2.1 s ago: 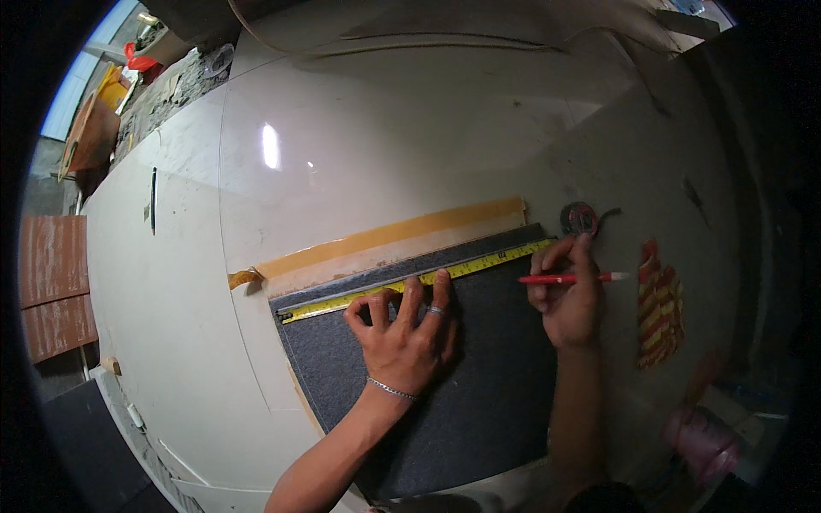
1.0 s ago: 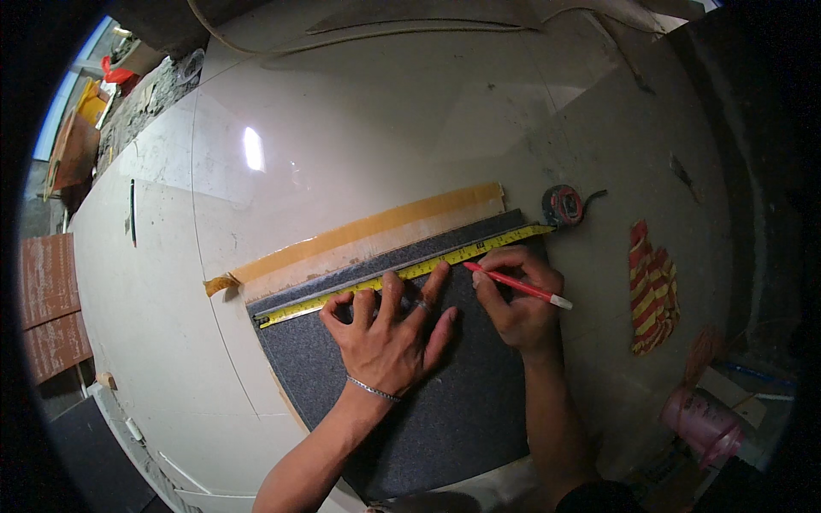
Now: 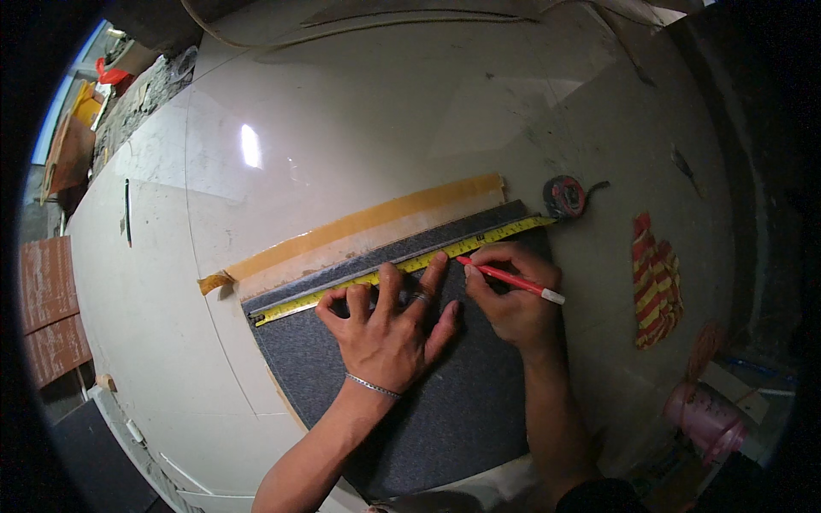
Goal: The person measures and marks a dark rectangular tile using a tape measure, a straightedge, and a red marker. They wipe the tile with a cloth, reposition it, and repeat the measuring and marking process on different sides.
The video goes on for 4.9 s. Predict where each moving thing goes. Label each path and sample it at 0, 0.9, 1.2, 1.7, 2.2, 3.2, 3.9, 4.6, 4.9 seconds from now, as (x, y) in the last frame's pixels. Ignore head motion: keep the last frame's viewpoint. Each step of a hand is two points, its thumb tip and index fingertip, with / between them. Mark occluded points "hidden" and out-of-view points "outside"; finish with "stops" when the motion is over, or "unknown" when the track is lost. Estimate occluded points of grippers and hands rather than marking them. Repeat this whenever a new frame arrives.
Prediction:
red and black tape measure with yellow blade: (563, 196) (565, 198) (565, 199) (568, 203) (606, 202) (230, 463) stops
red marker with white end: (511, 280) (510, 276) (509, 274) (601, 260) (597, 185) (259, 469) outside outside (486, 492)
long cream tile strip (straightedge): hidden hidden hidden hidden hidden (246, 467) outside (322, 464) (401, 410)
left hand: (445, 310)/(441, 261) (445, 313)/(437, 261) (442, 311)/(436, 260) (443, 303)/(436, 254) (376, 280)/(371, 247) (240, 457)/(247, 475) outside (155, 473)/(193, 382) (370, 353)/(360, 362)
right hand: (475, 269)/(482, 259) (468, 272)/(478, 259) (469, 270)/(479, 259) (564, 250)/(565, 238) (598, 220)/(584, 150) (272, 486)/(254, 461) outside outside (453, 505)/(467, 489)

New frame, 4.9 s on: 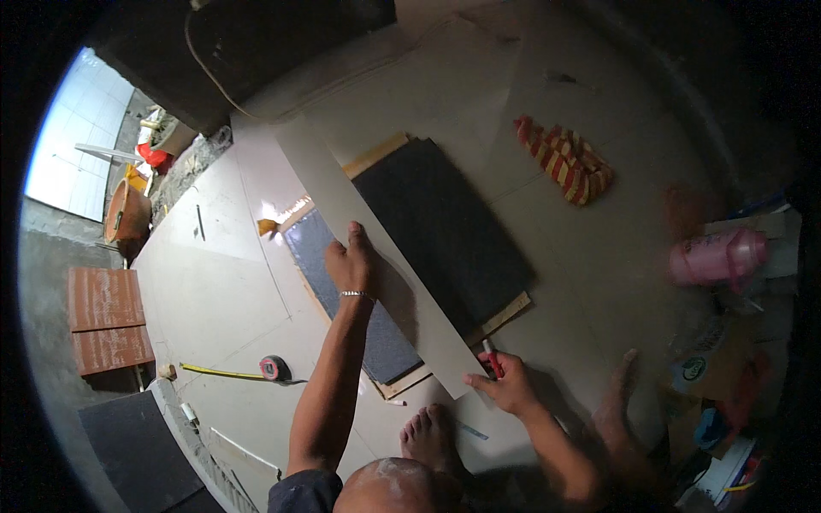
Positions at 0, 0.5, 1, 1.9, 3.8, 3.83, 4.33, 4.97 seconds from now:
red marker with white end: (493, 362) (514, 372) (524, 365) (528, 370) (510, 369) stops
long cream tile strip (straightedge): (382, 263) (408, 282) (412, 272) (409, 256) (399, 274) stops
left hand: (353, 223)/(356, 248) (386, 239)/(376, 267) (395, 233)/(381, 262) (342, 166)/(337, 184) (301, 181)/(312, 167) (301, 181)/(312, 167) (301, 179)/(313, 163) (315, 176)/(314, 170)
right hand: (462, 377)/(476, 366) (487, 374)/(491, 374) (498, 367)/(496, 368) (498, 369)/(499, 367) (489, 363)/(494, 361) stops

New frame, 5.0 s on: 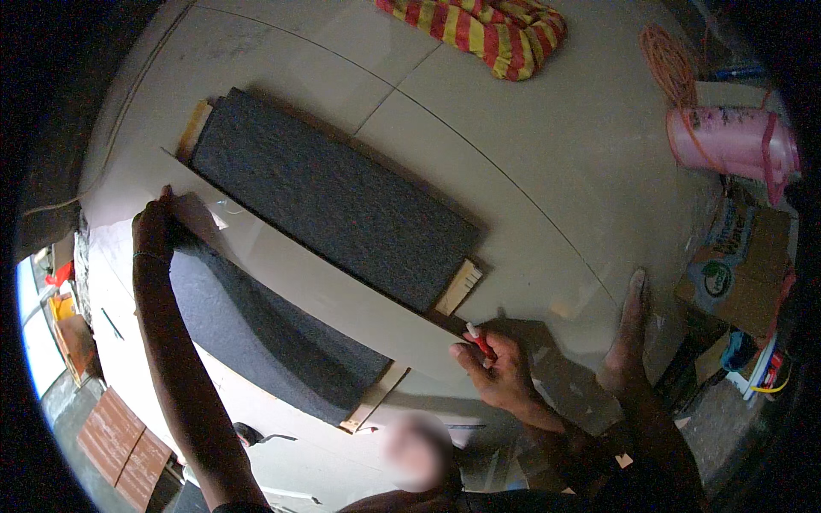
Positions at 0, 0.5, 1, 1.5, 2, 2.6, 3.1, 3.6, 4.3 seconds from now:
red marker with white end: (482, 345) (490, 340) (494, 338) (496, 338) (494, 338) (494, 338) (487, 337) (485, 336) (562, 252)
long cream tile strip (straightedge): (295, 273) (293, 269) (295, 262) (296, 261) (294, 262) (295, 261) (308, 283) (307, 283) (266, 247)
left hand: (168, 203)/(166, 194) (207, 212)/(163, 206) (301, 252)/(223, 203) (298, 253)/(224, 204) (297, 253)/(223, 206) (296, 252)/(222, 205) (286, 247)/(221, 205) (285, 247)/(220, 206) (282, 252)/(216, 209)
right hand: (452, 352)/(464, 341) (460, 348)/(473, 343) (465, 346)/(478, 343) (466, 348)/(477, 342) (467, 349)/(476, 339) (465, 348)/(476, 339) (460, 351)/(469, 341) (459, 350)/(470, 341) (560, 232)/(562, 223)

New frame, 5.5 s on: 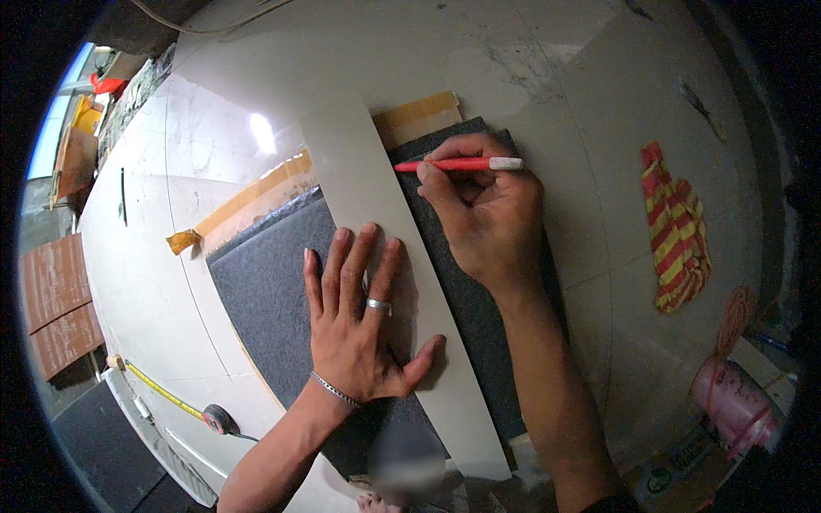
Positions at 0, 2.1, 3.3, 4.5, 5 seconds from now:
red marker with white end: (458, 164) (436, 148) (487, 304) (490, 267) (423, 111)
long cream tile strip (straightedge): (408, 276) (414, 302) (416, 339) (417, 330) (414, 330)
left hand: (429, 339)/(396, 243) (428, 331)/(390, 237) (408, 310)/(395, 229) (410, 313)/(390, 222) (412, 317)/(392, 222)
right hand: (423, 170)/(437, 163) (412, 163)/(426, 161) (469, 330)/(485, 321) (458, 282)/(473, 283) (403, 126)/(413, 121)

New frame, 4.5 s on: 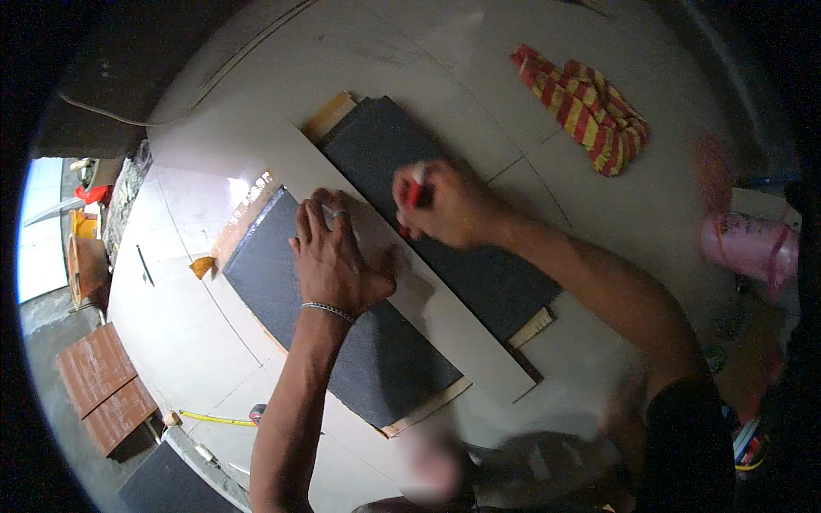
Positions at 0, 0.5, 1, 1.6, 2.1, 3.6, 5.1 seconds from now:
red marker with white end: (414, 191) (328, 111) (385, 168) (534, 334) (393, 175) (424, 463) (338, 429)
long cream tile strip (straightedge): (389, 267) (384, 264) (392, 268) (391, 271) (390, 267) (262, 427) (294, 447)
left hand: (380, 257)/(337, 193) (382, 259)/(338, 192) (378, 258)/(340, 194) (380, 253)/(336, 191) (382, 257)/(338, 193) (148, 324)/(145, 302) (281, 406)/(249, 397)
right hand: (396, 211)/(407, 208) (320, 128)/(325, 122) (366, 179)/(375, 175) (516, 342)/(525, 338) (380, 194)/(390, 192) (414, 471)/(425, 442) (350, 426)/(344, 413)

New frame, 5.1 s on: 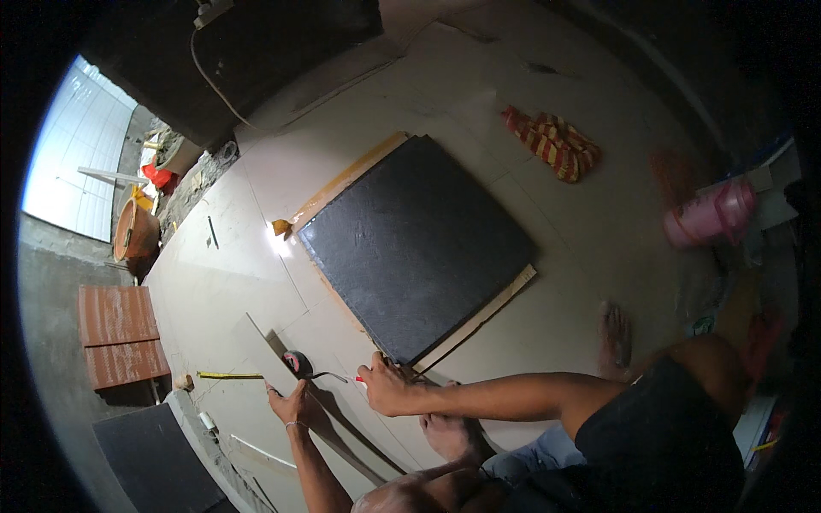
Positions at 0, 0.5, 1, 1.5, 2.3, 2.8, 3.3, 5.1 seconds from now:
red marker with white end: (361, 381) (363, 384) (369, 397) stops
long cream tile strip (straightedge): (312, 404) (316, 402) (319, 401) (321, 402) (282, 357) stops
dark grey square tile: (416, 245) (416, 245) (416, 245) (416, 246) (409, 239) (413, 241) (430, 215) (301, 453)
left hand: (302, 380)/(272, 372) (313, 378)/(284, 368) (319, 380)/(287, 376) (319, 376)/(275, 384) (374, 319)/(363, 331) (367, 318)/(359, 314) (360, 291)/(367, 304) (342, 511)/(356, 508)
right hand: (369, 389)/(366, 378) (369, 391)/(370, 378) (375, 326)/(380, 313) (493, 226)/(515, 205) (476, 204)/(498, 205) (488, 213)/(493, 223) (522, 186)/(519, 196) (276, 404)/(283, 387)

